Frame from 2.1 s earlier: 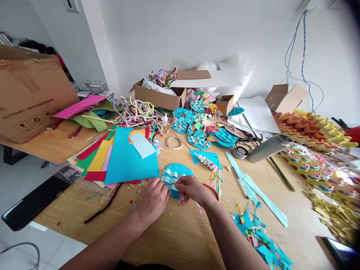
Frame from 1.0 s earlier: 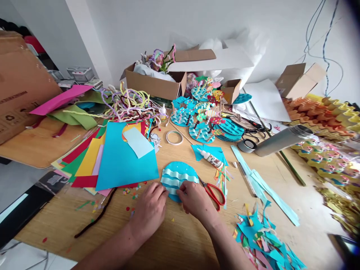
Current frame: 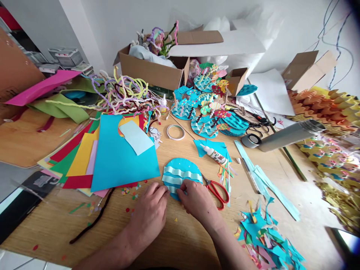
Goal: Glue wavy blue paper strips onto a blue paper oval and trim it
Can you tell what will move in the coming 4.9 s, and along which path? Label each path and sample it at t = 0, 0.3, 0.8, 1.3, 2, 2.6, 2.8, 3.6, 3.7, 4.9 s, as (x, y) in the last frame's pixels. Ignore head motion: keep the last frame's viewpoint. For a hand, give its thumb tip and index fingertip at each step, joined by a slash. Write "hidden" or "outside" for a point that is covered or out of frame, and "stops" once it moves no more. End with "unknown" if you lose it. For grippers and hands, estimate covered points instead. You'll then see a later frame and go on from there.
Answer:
light blue paper strip: (175, 190) (175, 190) (175, 190) (176, 190) (175, 191) (175, 191) (175, 191) (176, 189) (176, 189) (184, 193)
left hand: (162, 200)/(172, 194) (162, 201)/(172, 194) (162, 200)/(172, 194) (161, 202)/(175, 192) (166, 206)/(175, 204) (163, 202)/(172, 195) (163, 204)/(173, 197) (164, 206)/(177, 194) (165, 205)/(177, 192) (165, 204)/(177, 190)
right hand: (181, 189)/(181, 195) (182, 189)/(181, 194) (181, 189)/(183, 189) (181, 189)/(185, 189) (181, 189)/(185, 187) (181, 190)/(186, 186) (181, 190)/(186, 187) (182, 187)/(185, 188) (183, 185)/(185, 187) (193, 194)/(194, 200)

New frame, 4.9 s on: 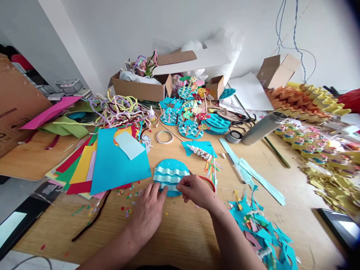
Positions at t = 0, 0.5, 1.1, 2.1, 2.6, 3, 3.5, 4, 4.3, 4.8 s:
left hand: (156, 200)/(167, 187) (155, 201)/(168, 187) (155, 201)/(168, 188) (158, 200)/(168, 187) (162, 200)/(172, 187) (164, 202)/(171, 197) (164, 203)/(172, 192) stops
right hand: (178, 187)/(180, 193) (179, 185)/(177, 188) (181, 187)/(180, 185) (183, 187)/(178, 185) (185, 186)/(182, 185) (183, 186)/(184, 191) (183, 187)/(182, 189) stops

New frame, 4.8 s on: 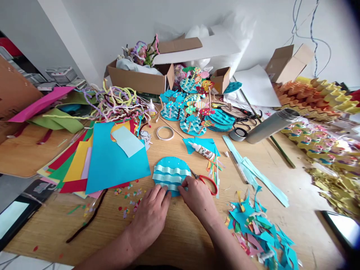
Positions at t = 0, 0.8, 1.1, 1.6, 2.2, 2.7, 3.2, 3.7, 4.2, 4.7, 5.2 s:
left hand: (163, 204)/(171, 194) (164, 204)/(178, 190) stops
right hand: (183, 186)/(182, 188) (183, 187)/(184, 184) (183, 188)/(184, 184) (184, 187)/(184, 184) (183, 184)/(185, 186) (192, 182)/(194, 189) (191, 188)/(192, 188) (190, 189)/(192, 187) (189, 192)/(190, 189) (190, 190)/(192, 184) (190, 189)/(191, 184)

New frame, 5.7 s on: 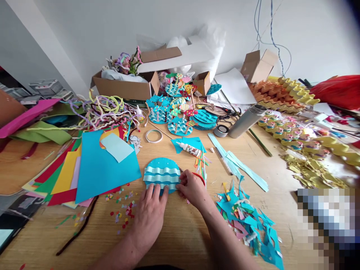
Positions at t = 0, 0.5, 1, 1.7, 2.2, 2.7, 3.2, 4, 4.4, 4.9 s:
left hand: (158, 200)/(166, 187) (158, 200)/(167, 187) (158, 199)/(167, 187) (159, 200)/(167, 188) (159, 200)/(167, 188) (159, 200)/(167, 189) (157, 200)/(166, 188) (156, 202)/(167, 188) (141, 205)/(152, 178) (145, 207)/(158, 185)
right hand: (179, 186)/(180, 181) (179, 187)/(180, 181) (180, 185)/(176, 187) (180, 199)/(173, 196) (183, 196)/(174, 189) (179, 197)/(173, 195) (182, 198)/(173, 190) (183, 197)/(174, 190) (181, 195)/(174, 186) (170, 200)/(165, 187)

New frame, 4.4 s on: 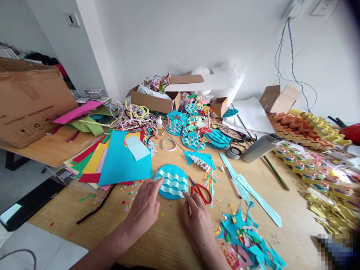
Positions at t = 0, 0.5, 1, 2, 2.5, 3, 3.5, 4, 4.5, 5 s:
blue paper oval: (172, 181) (172, 181) (172, 181) (171, 181) (172, 180) (168, 191) stops
light blue paper strip: (172, 191) (172, 191) (172, 191) (171, 190) (171, 187) (156, 190) (157, 181) (157, 181) (157, 181) (163, 180)
light blue paper strip: hidden hidden hidden hidden hidden hidden hidden (245, 192) (265, 189) (183, 192)
left hand: (151, 200)/(165, 178) (153, 204)/(168, 186) (157, 202)/(168, 188) (150, 208)/(151, 186) (149, 213)/(148, 185) (154, 170)/(152, 166) (172, 155)/(169, 154) (159, 173)/(157, 164) (160, 175)/(158, 166) (164, 185)/(164, 170)
right hand: (187, 202)/(182, 192) (175, 206)/(172, 193) (175, 206)/(172, 194) (181, 164)/(179, 172) (182, 161)/(180, 170) (196, 207)/(186, 198) (232, 198)/(228, 194) (260, 197)/(259, 198) (270, 191)/(269, 193) (183, 191)/(182, 192)

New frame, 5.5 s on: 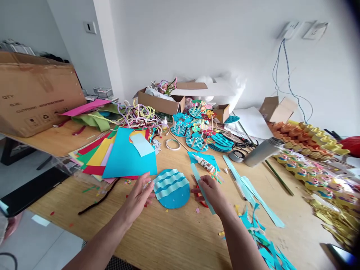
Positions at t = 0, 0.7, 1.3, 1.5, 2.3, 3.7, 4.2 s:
blue paper oval: (172, 188) (178, 183) stops
light blue paper strip: (166, 175) (176, 169) stops
light blue paper strip: (202, 188) (207, 190) (177, 188) stops
left hand: (155, 180)/(150, 174) (163, 161)/(159, 157) (168, 180)/(165, 183) (162, 175)/(161, 180) (154, 181)/(163, 185) (158, 186)/(165, 189) (160, 186)/(165, 190)
right hand: (195, 180)/(199, 182) (200, 182)/(205, 186) (179, 186)/(181, 191) (174, 185)/(177, 190) (174, 185)/(175, 192) (175, 185)/(176, 192) (177, 178)/(179, 191)

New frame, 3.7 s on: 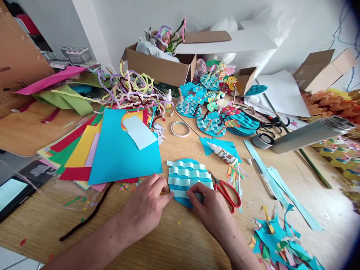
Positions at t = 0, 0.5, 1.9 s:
right hand: (189, 191)/(189, 198) (191, 184)/(194, 200) (192, 188)/(191, 187)

